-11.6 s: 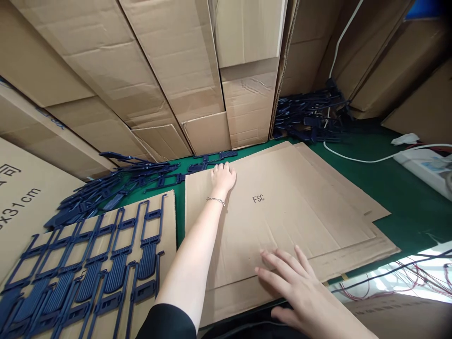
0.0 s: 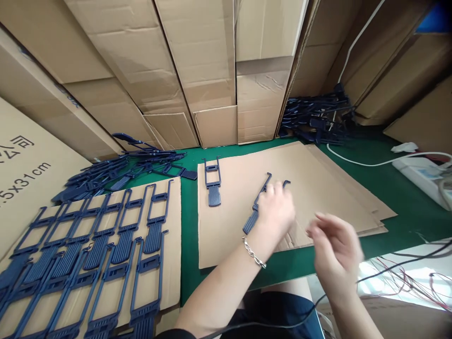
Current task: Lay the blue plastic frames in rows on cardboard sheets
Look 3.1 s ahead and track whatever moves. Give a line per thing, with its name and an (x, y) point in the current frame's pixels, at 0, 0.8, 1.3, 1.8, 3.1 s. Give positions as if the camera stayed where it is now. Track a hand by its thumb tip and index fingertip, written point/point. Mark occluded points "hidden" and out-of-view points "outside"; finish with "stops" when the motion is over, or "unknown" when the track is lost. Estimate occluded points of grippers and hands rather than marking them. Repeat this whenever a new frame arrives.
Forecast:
blue plastic frame: (261, 205) (263, 191) (240, 210) (221, 234) (218, 238)
left hand: (292, 202)/(288, 195) (265, 195)/(265, 202) (229, 204)/(222, 192) (208, 226)/(205, 214) (238, 216)/(220, 197)
right hand: (314, 230)/(315, 218) (269, 169)/(260, 167) (271, 168)/(262, 166) (264, 174)/(256, 173) (258, 178)/(255, 182)

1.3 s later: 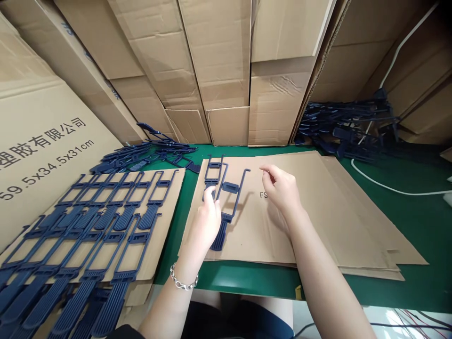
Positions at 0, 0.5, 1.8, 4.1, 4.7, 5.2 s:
blue plastic frame: (226, 209) (205, 228) (202, 231) (203, 223) stops
blue plastic frame: hidden hidden hidden (192, 127) (264, 185) (256, 185)
left hand: (217, 202)/(215, 189) (194, 218)/(196, 206) (225, 216)/(215, 194) (186, 138)/(187, 137) (257, 220)/(261, 221) unknown
right hand: (266, 174)/(259, 171) (261, 179)/(255, 177) (254, 182)/(252, 186) (262, 177)/(256, 177) (270, 171)/(264, 171) (251, 192)/(253, 186)

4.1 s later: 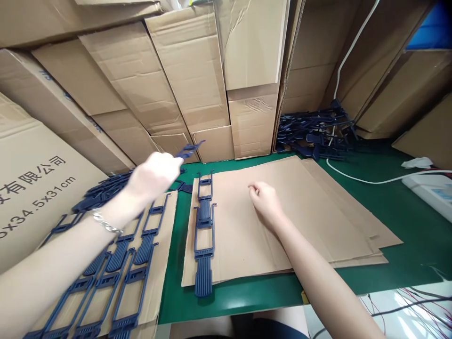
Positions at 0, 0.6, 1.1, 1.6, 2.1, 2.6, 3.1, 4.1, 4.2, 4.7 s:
blue plastic frame: (182, 154) (256, 197) (249, 198) (240, 203) (238, 201) (226, 194) stops
blue plastic frame: (177, 186) (177, 186) (177, 186) (177, 186) (177, 186) (177, 186) (177, 186) (181, 187) (179, 184) (172, 164)
left hand: (178, 167)/(178, 165) (256, 233)/(260, 233) unknown
right hand: (254, 190)/(249, 191) (260, 183)/(255, 184) (246, 206)/(247, 199) (238, 208)/(238, 185) (251, 196)/(250, 182) (253, 206)/(245, 188) (255, 207)/(244, 191) (254, 207)/(243, 194) (254, 208)/(243, 194) (251, 194)/(245, 190)

